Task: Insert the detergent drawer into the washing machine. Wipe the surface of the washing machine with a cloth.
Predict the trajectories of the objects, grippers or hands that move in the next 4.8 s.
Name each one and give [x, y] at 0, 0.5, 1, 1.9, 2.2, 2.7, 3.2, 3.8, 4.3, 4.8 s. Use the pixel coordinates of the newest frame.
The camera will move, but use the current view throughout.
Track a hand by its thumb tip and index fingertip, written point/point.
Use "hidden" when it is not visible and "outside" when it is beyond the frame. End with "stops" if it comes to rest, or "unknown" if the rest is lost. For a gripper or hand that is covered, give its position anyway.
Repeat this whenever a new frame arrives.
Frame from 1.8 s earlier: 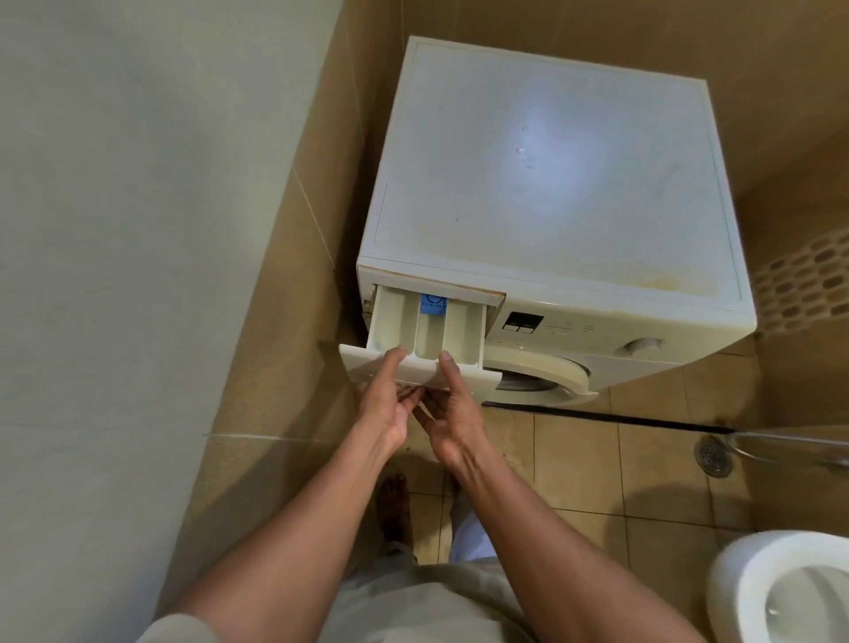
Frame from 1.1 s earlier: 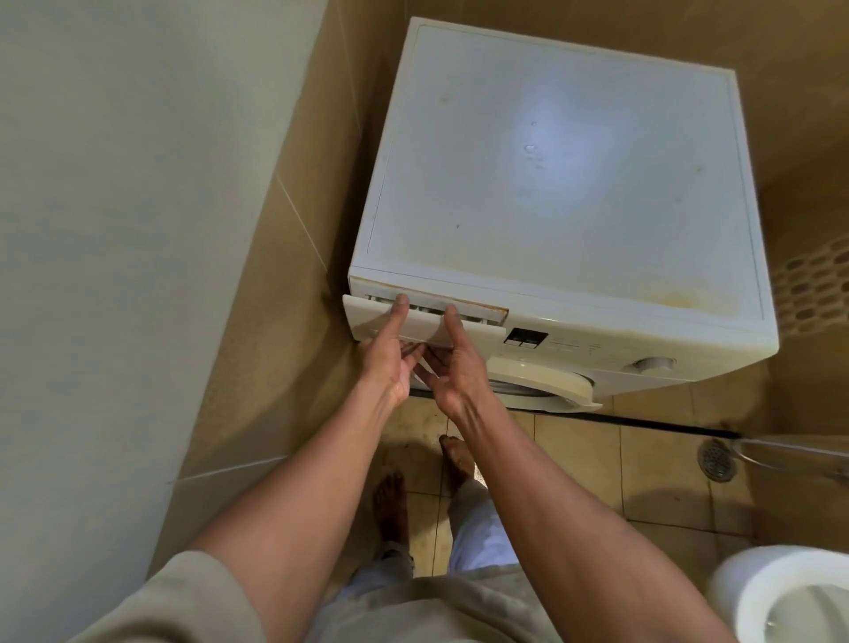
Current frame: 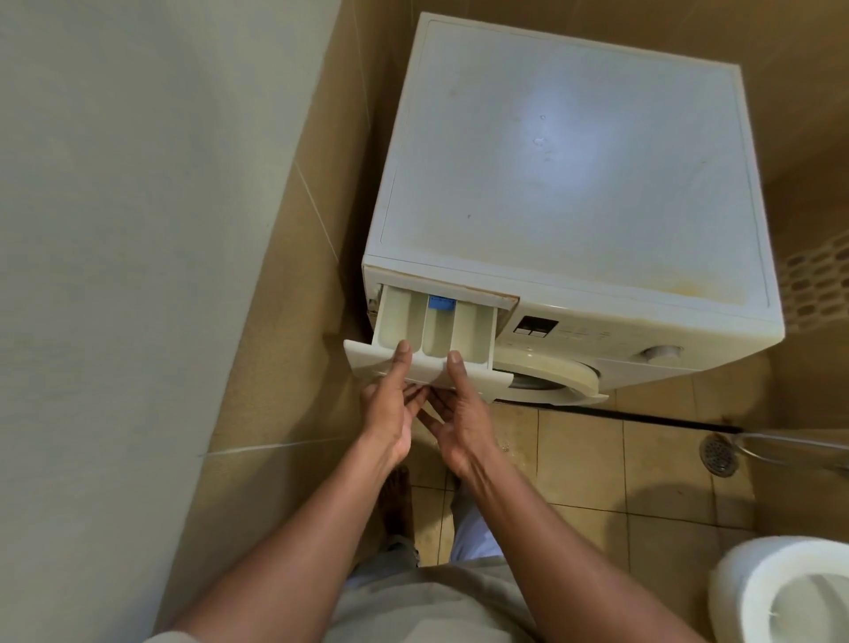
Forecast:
white detergent drawer: [430, 347] [428, 363] [437, 307] [431, 341] [428, 363] [431, 338] [438, 297] [451, 309] stops
left hand: [412, 352]/[412, 359] [407, 378]/[407, 380] [423, 281]/[418, 291] [413, 345]/[410, 352] [405, 380]/[410, 384] [412, 336]/[414, 347] [422, 271]/[425, 285] [448, 333]/[441, 330] outside unknown
right hand: [445, 362]/[437, 371] [442, 387]/[437, 392] [457, 285]/[445, 311] [447, 353]/[438, 367] [440, 391]/[430, 397] [451, 343]/[438, 360] [460, 276]/[441, 301] [482, 321]/[496, 341] outside unknown

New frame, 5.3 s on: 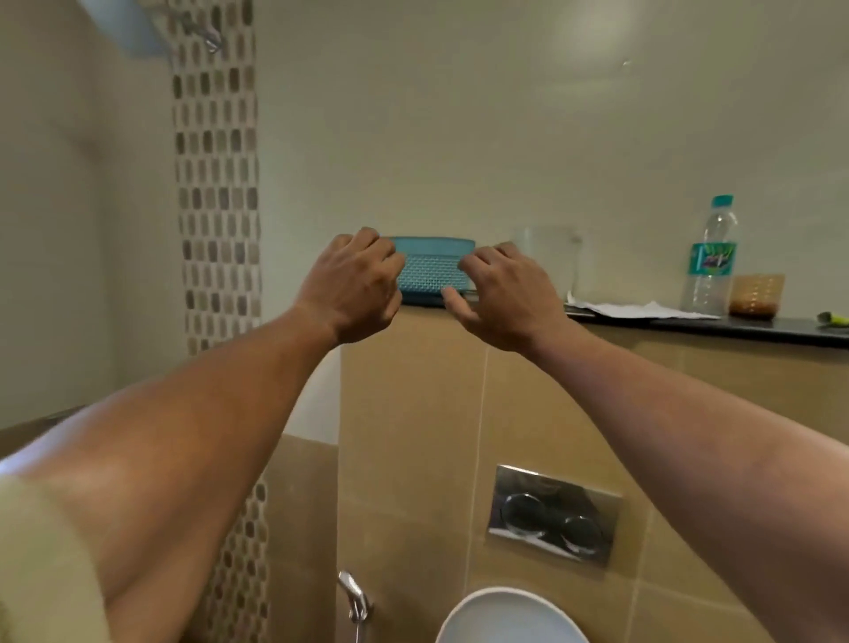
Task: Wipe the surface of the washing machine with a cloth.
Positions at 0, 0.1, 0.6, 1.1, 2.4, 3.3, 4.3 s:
teal plastic basket: [428, 268] [428, 268] [416, 265] [400, 244] hidden hidden hidden
left hand: [394, 284]/[385, 273] [391, 263]/[387, 249] [386, 233]/[363, 241] [350, 205]/[350, 230] unknown
right hand: [448, 289]/[469, 277] [445, 265]/[463, 250] [431, 239]/[471, 235] [438, 211]/[465, 211] unknown

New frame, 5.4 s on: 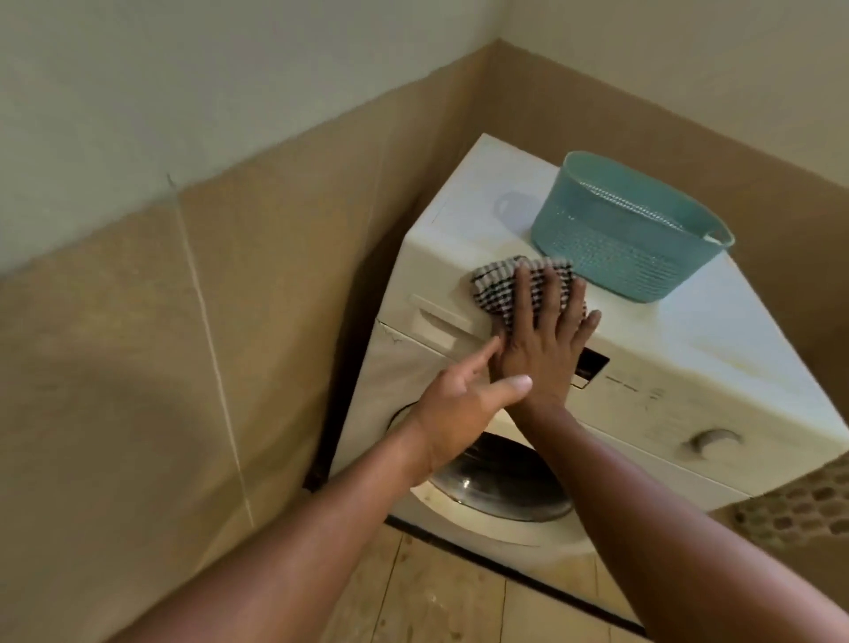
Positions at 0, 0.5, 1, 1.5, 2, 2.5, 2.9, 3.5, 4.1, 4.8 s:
black and white checkered cloth: [520, 289] [439, 345] [454, 358] [484, 374] [391, 269] [526, 316] [586, 417] [639, 437] [845, 461] [752, 392]
left hand: [530, 381]/[505, 330] [393, 317]/[393, 270] [409, 311]/[422, 255] [412, 314]/[420, 251] [388, 262]/[398, 251] [478, 359]/[474, 290] [557, 378]/[559, 311] [662, 412]/[663, 345] [656, 414]/[656, 350] [681, 414]/[673, 346]
right hand: [497, 323]/[527, 272] [466, 377]/[432, 350] [482, 391]/[452, 352] [508, 400]/[475, 369] [383, 312]/[361, 269] [531, 348]/[514, 304] [614, 435]/[572, 415] [634, 462]/[618, 429] [800, 444]/[848, 445] [696, 396]/[733, 356]

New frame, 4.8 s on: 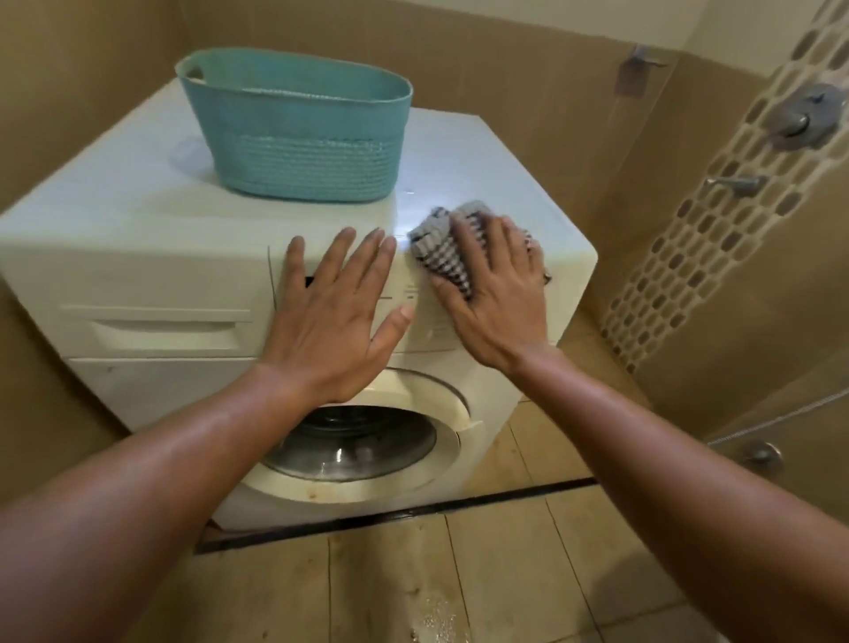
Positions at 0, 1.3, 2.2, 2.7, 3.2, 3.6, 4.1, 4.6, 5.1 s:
teal plastic basket: [300, 127] [304, 99] outside outside outside outside [239, 31] [293, 70] [289, 82]
black and white checkered cloth: [467, 248] [528, 225] [461, 142] [390, 147] [176, 164] [119, 174] [498, 192] [375, 225] [262, 237]
left hand: [407, 304]/[386, 235] [322, 81]/[324, 130] outside outside outside outside [241, 31]/[239, 57] [306, 87]/[311, 108] [206, 108]/[214, 123]
right hand: [433, 277]/[457, 220] [510, 225]/[525, 203] [438, 142]/[459, 132] [369, 156]/[380, 140] [168, 190]/[150, 165] [30, 189]/[37, 174] [498, 214]/[493, 196] [349, 272]/[354, 220] [255, 285]/[186, 259]

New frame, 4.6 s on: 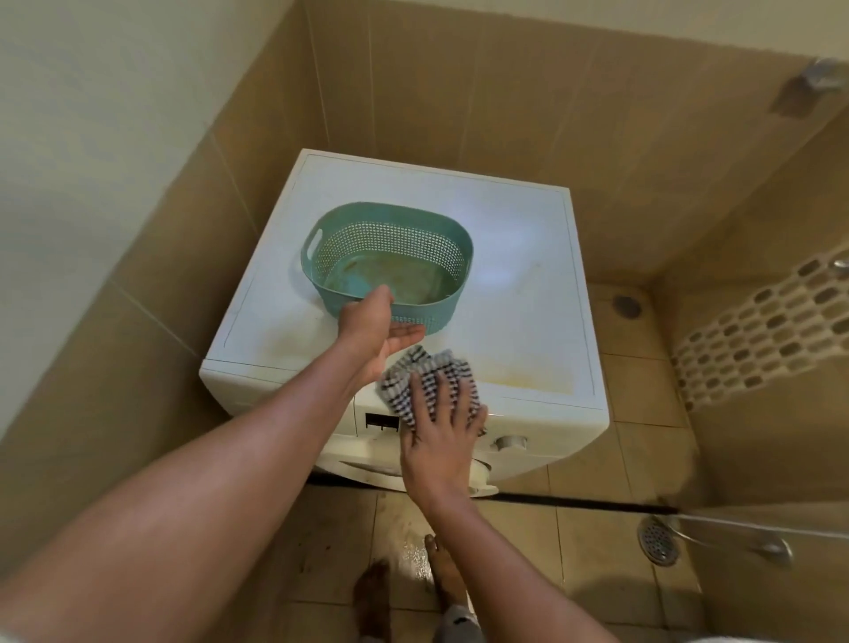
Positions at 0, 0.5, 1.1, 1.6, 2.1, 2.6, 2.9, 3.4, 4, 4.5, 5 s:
black and white checkered cloth: [430, 384] [350, 386] [261, 414] [413, 412] [385, 273] [400, 225] [400, 229] [402, 210] [389, 263] [389, 284] [389, 282]
left hand: [392, 303]/[395, 300] [325, 332]/[329, 349] [188, 468]/[223, 484] [237, 389]/[246, 429] [356, 252]/[364, 238] [360, 214]/[390, 228] [362, 230]/[371, 219] [360, 205]/[368, 191] [360, 253]/[371, 240] [350, 279]/[364, 283] [320, 249]/[308, 242]
right hand: [405, 424]/[415, 377] [343, 423]/[304, 402] [307, 417]/[275, 424] [445, 421]/[448, 419] [407, 145]/[362, 258] [438, 222]/[420, 206] [443, 231]/[430, 224] [465, 209]/[438, 209] [427, 261]/[421, 253] [424, 279]/[419, 284] [452, 280]/[464, 278]

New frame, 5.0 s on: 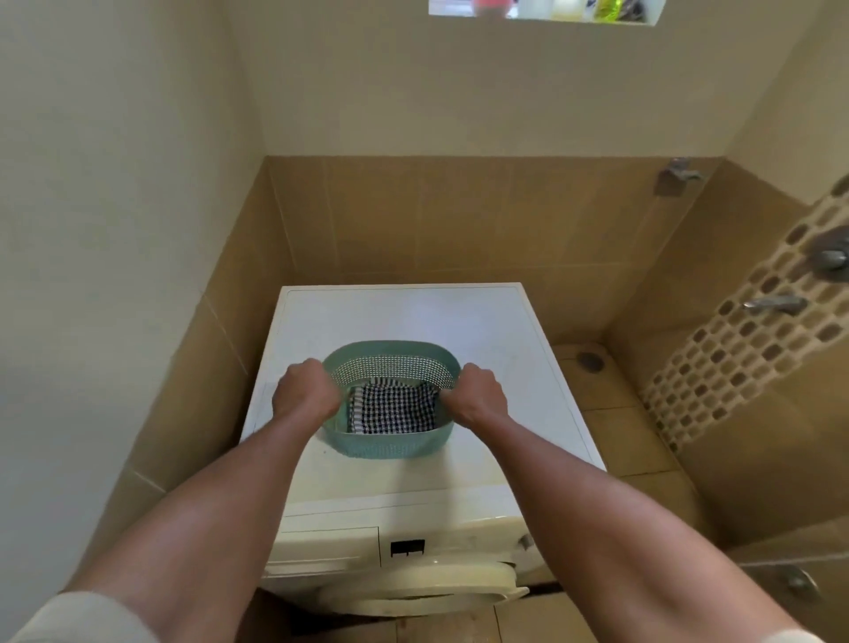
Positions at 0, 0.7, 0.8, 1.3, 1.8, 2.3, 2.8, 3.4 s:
teal plastic basket: [390, 398] [684, 367] [817, 380] outside hidden hidden hidden hidden
black and white checkered cloth: [393, 407] [675, 372] [803, 382] hidden hidden hidden hidden hidden
left hand: [326, 390]/[313, 384] [577, 310]/[573, 319] [690, 305]/[685, 314] outside unknown
right hand: [450, 395]/[460, 390] [820, 391]/[815, 390] outside unknown

